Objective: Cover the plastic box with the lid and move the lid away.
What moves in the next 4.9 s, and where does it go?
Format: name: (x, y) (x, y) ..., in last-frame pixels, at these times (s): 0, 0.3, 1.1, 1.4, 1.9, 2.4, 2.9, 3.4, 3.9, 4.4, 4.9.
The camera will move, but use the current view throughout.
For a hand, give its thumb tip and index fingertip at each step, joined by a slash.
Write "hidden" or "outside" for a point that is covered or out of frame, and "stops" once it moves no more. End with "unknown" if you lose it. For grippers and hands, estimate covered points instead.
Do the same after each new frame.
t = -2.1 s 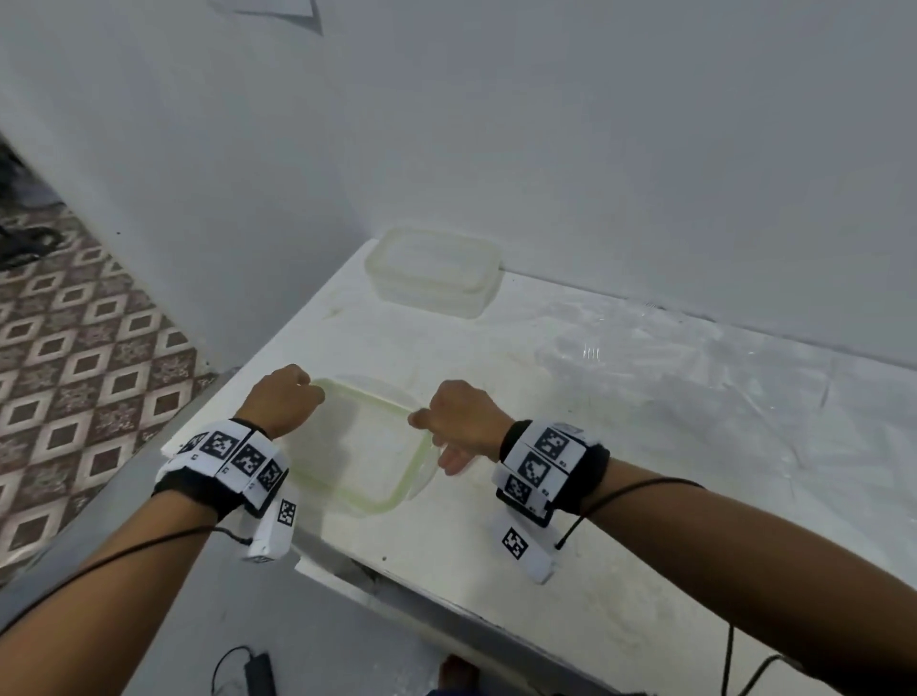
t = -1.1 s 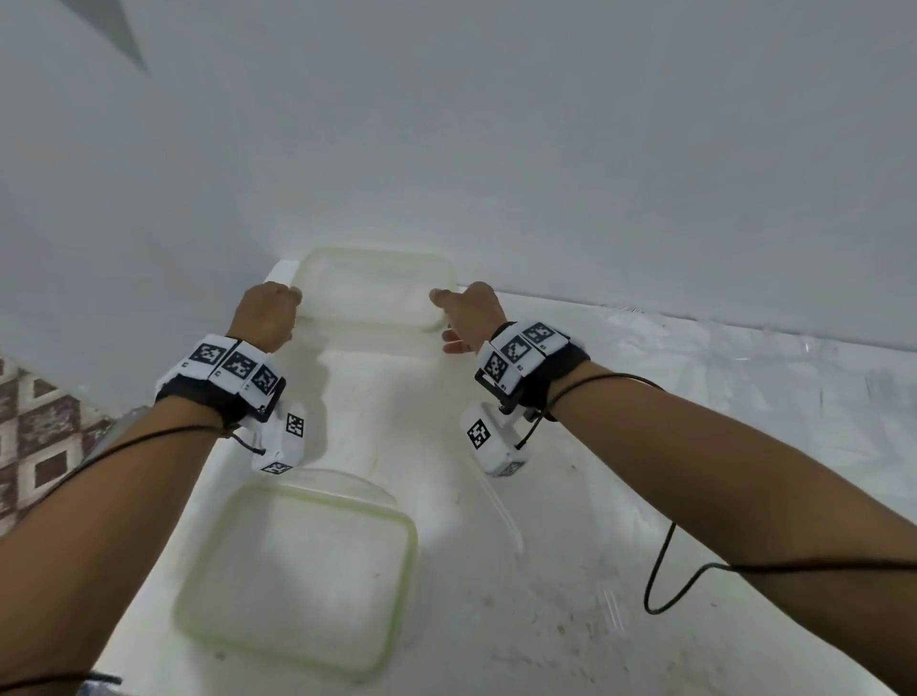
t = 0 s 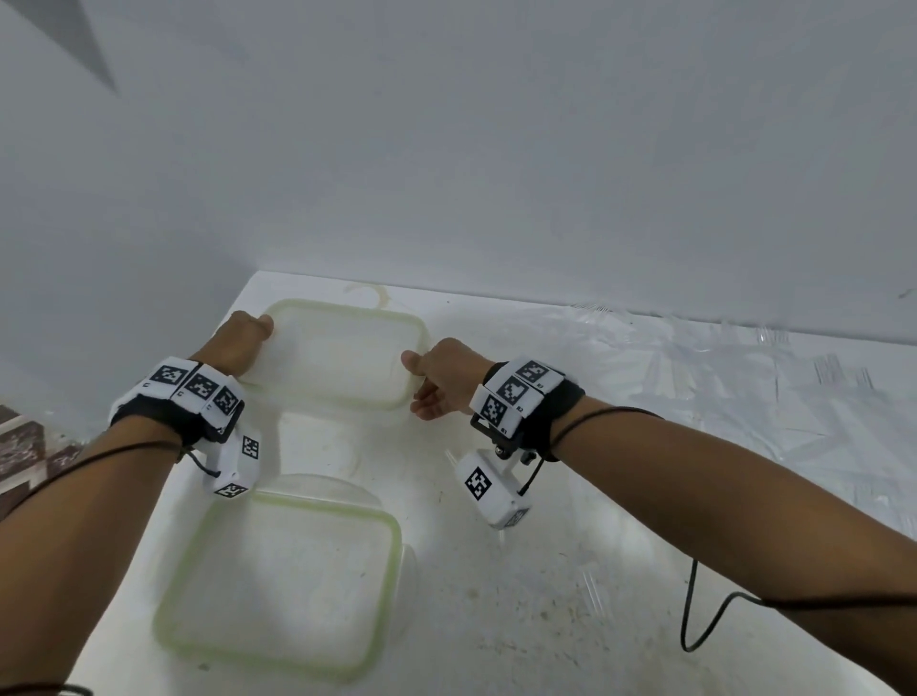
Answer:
smaller clear lid with green rim: (340, 352) (340, 346) (332, 347) (334, 348) (334, 321) (323, 302) (313, 405) (337, 415) stops
clear plastic box: (341, 366) (341, 359) (329, 366) (324, 363) (332, 358) (332, 358) (332, 358) (332, 358) (332, 358) (722, 431) outside
left hand: (265, 321)/(258, 334) (266, 311)/(249, 323) (295, 363)/(294, 392) (288, 359)/(299, 381) (300, 352)/(312, 367) (287, 352)/(288, 355) (233, 390)/(231, 397) (244, 348)/(233, 364) (300, 270)/(298, 284) (553, 356)/(523, 365) (806, 632)/(754, 568)
right hand: (405, 358)/(417, 376) (403, 352)/(416, 371) (379, 298)/(404, 319) (380, 302)/(405, 305) (376, 283)/(386, 281) (358, 265)/(357, 241) (351, 451)/(328, 435) (399, 345)/(399, 347) (430, 281)/(443, 311) (735, 396)/(758, 413) outside

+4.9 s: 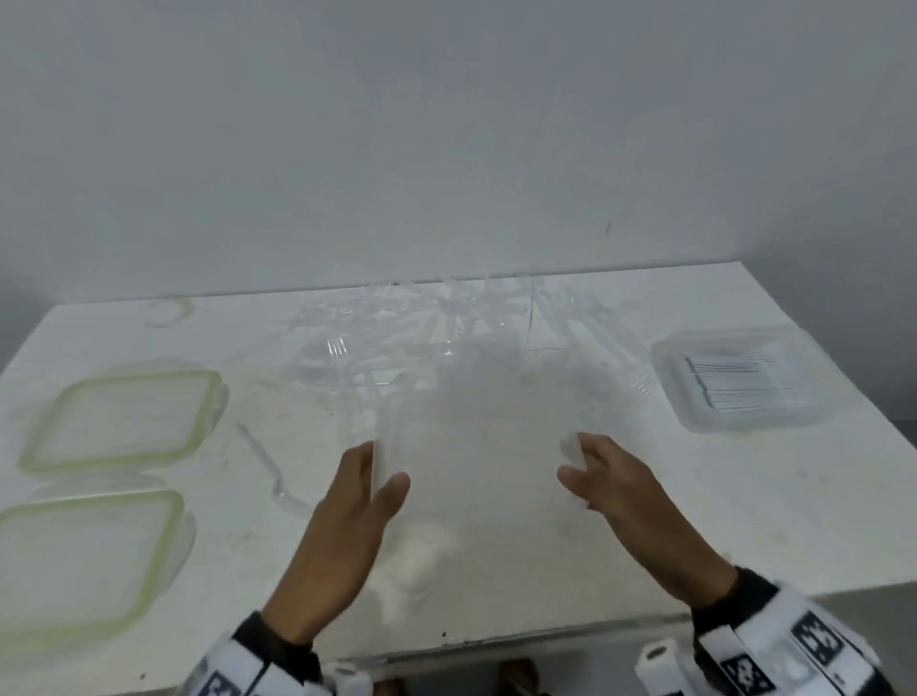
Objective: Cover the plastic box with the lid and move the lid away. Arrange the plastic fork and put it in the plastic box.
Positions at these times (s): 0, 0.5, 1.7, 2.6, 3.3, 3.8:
clear plastic box: (477, 445) (507, 521) (496, 513) stops
left hand: (408, 469)/(400, 440) (419, 539)/(416, 494) (206, 521)/(257, 469) (338, 436)/(342, 442) (336, 455)/(344, 455) (335, 420)/(337, 425)
right hand: (555, 464)/(564, 428) (581, 531)/(581, 488) (588, 424)/(609, 429) (584, 381)/(586, 386) (551, 391)/(554, 387) (559, 350)/(556, 365)

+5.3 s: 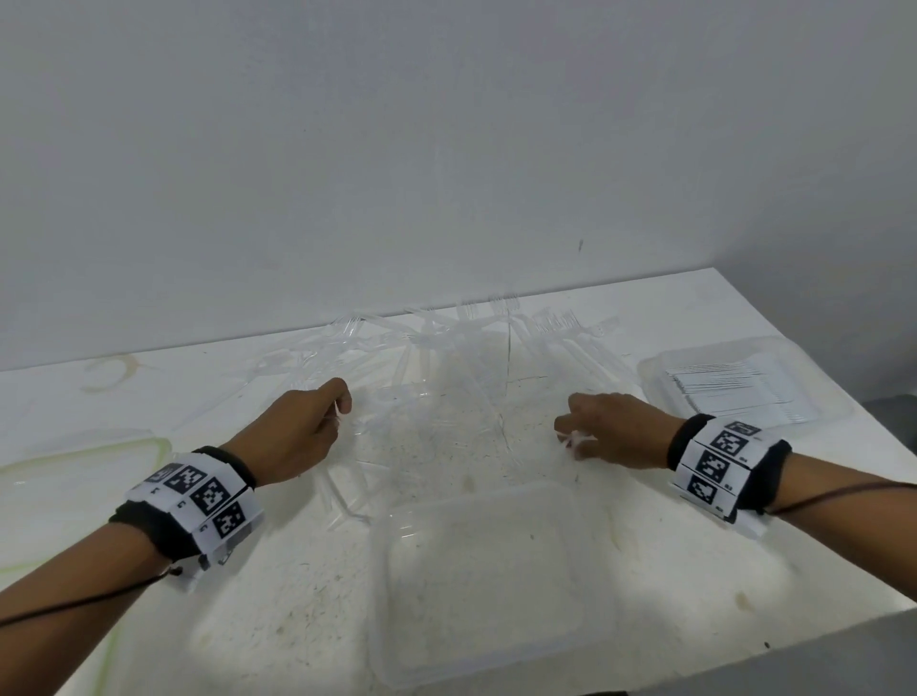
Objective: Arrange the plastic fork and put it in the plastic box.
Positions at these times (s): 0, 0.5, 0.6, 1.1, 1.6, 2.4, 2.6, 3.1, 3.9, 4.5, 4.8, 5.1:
bunch of clear plastic forks: hidden hidden hidden hidden hidden (537, 333) (538, 328) (492, 356) (512, 392) (511, 402) (516, 388) (521, 359)
left hand: (325, 417)/(343, 417) (356, 439)/(361, 419) (360, 433)/(363, 422) (362, 424)/(331, 409) (322, 415)/(322, 395) (316, 416)/(338, 413) (308, 418)/(302, 434) (317, 431)/(304, 433) (355, 417)/(353, 428) (421, 443)/(403, 434) (400, 418)/(397, 425) (392, 399)/(398, 415)
right hand: (569, 449)/(559, 437) (534, 383)/(554, 388) (521, 380)/(535, 395) (474, 390)/(498, 387) (487, 387)/(501, 391) (537, 289)/(502, 360) (521, 312)/(517, 350) (495, 373)/(508, 385) (515, 418)/(516, 402) (516, 408)/(522, 405) (525, 401)/(523, 407) (503, 379)/(511, 396)

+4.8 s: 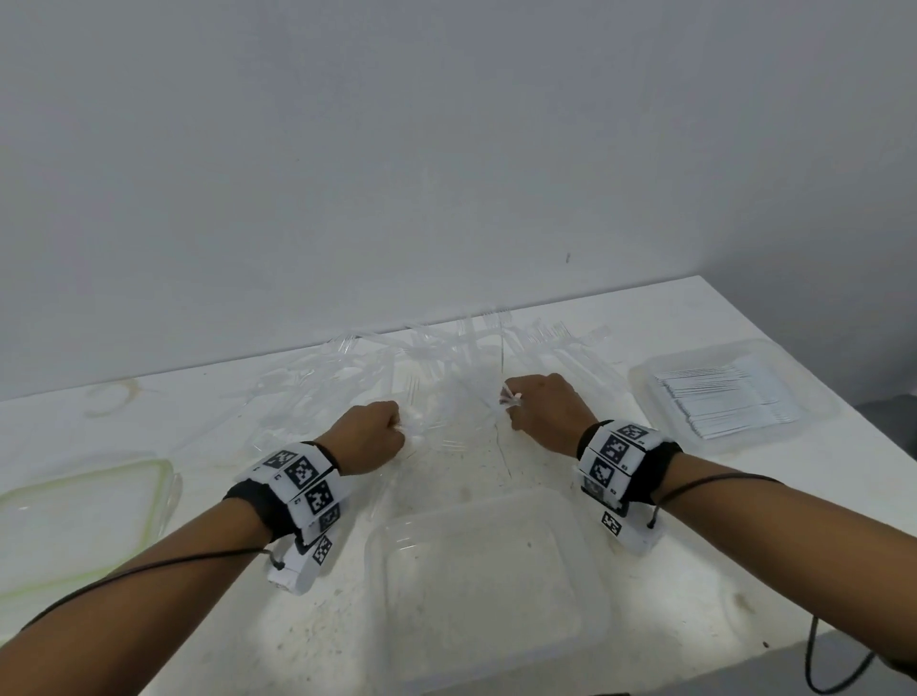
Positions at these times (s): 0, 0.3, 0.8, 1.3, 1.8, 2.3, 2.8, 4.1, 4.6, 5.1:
bunch of clear plastic forks: (509, 397) (513, 369) (506, 360) (510, 385) (528, 381) (498, 399) (495, 390) (457, 361) (457, 385) (450, 393)
left hand: (396, 431)/(394, 438) (388, 412)/(394, 428) (367, 400)/(371, 416) (385, 493)/(390, 459) (409, 428)/(408, 420) (407, 424)/(417, 415) (366, 399)/(381, 403) (441, 366)/(460, 365) (470, 327)/(446, 321) (418, 357)/(439, 346)
right hand: (518, 410)/(516, 416) (496, 389)/(504, 405) (510, 375)/(499, 381) (503, 412)/(527, 396) (528, 405)/(542, 395) (519, 408)/(487, 410) (496, 404)/(503, 395) (436, 354)/(426, 365) (433, 378)/(423, 375) (419, 410)/(412, 399)

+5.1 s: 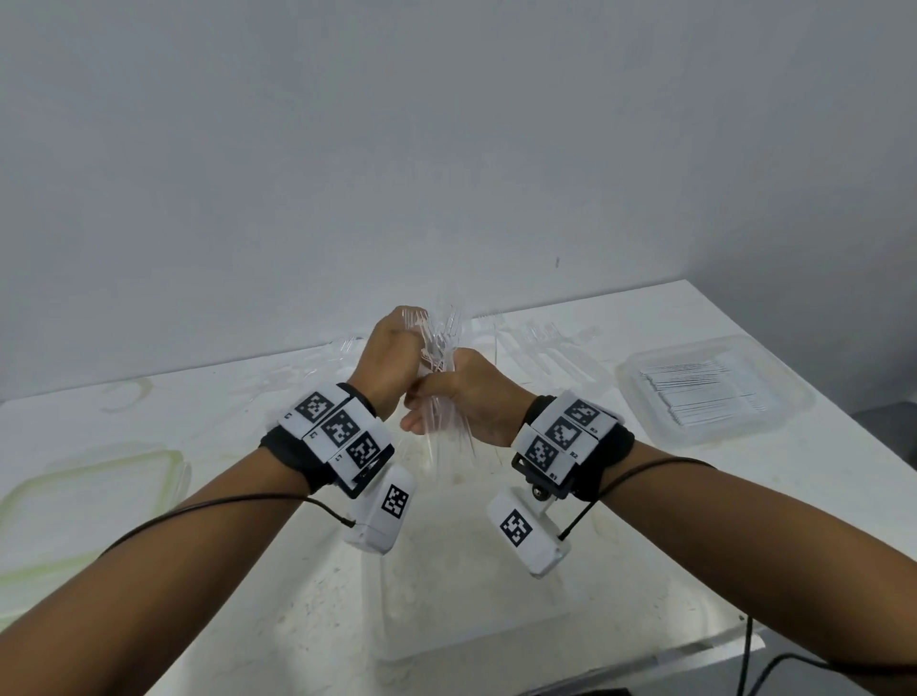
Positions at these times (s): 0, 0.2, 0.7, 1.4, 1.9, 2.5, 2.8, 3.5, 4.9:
bunch of clear plastic forks: (441, 380) (444, 381) (431, 380) (435, 383) (439, 386) (442, 390) (448, 392) (452, 405) (446, 403)
left hand: (412, 347)/(432, 338) (434, 319)/(445, 336) (410, 337)/(425, 327) (422, 302)/(433, 318) (421, 296)/(420, 315) (428, 330)/(439, 337) (449, 322)/(445, 337) (428, 322)/(432, 335) (430, 353)/(433, 347)
right hand: (412, 395)/(406, 384) (417, 385)/(413, 384) (419, 371)/(402, 379) (414, 361)/(397, 380) (413, 367)/(401, 382) (422, 375)/(409, 385) (421, 369)/(415, 381) (444, 400)/(436, 420) (433, 374)/(419, 410)

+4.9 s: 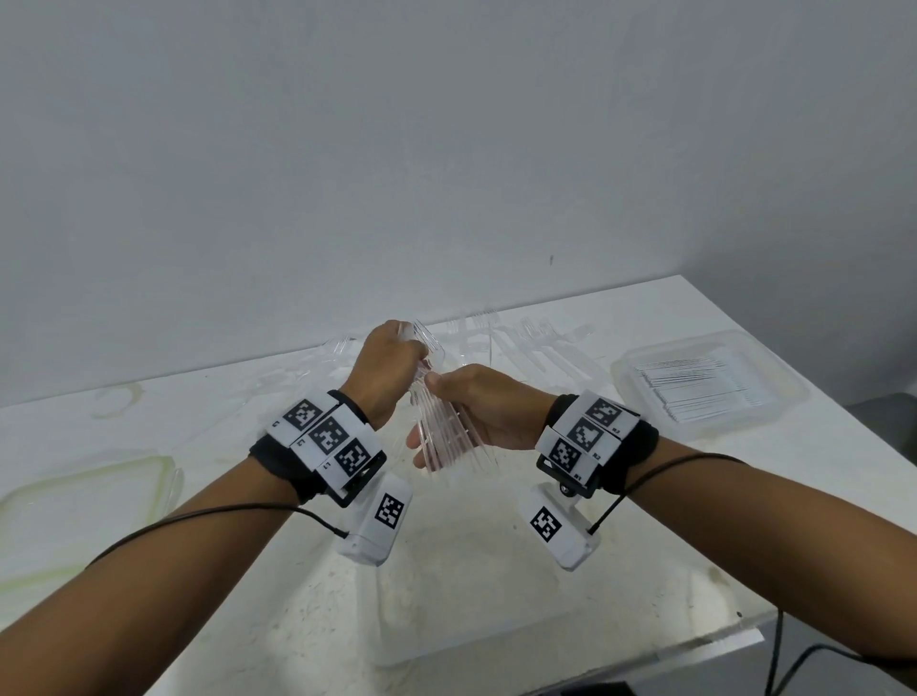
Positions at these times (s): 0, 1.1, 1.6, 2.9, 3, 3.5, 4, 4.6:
bunch of clear plastic forks: (440, 403) (443, 398) (440, 399) (475, 564) (478, 567) (464, 587) (466, 604) (461, 605)
left hand: (423, 353)/(425, 347) (432, 355)/(431, 336) (409, 335)/(399, 311) (441, 590)/(429, 557) (440, 591)/(433, 561) (441, 613)/(438, 565) (432, 588)/(437, 587) (432, 581)/(434, 598)
right hand: (425, 375)/(412, 411) (443, 363)/(462, 393) (417, 416)/(412, 414) (491, 587)/(488, 589) (498, 591)/(495, 585) (481, 596)/(496, 572) (501, 568)/(497, 568) (495, 568)/(496, 568)

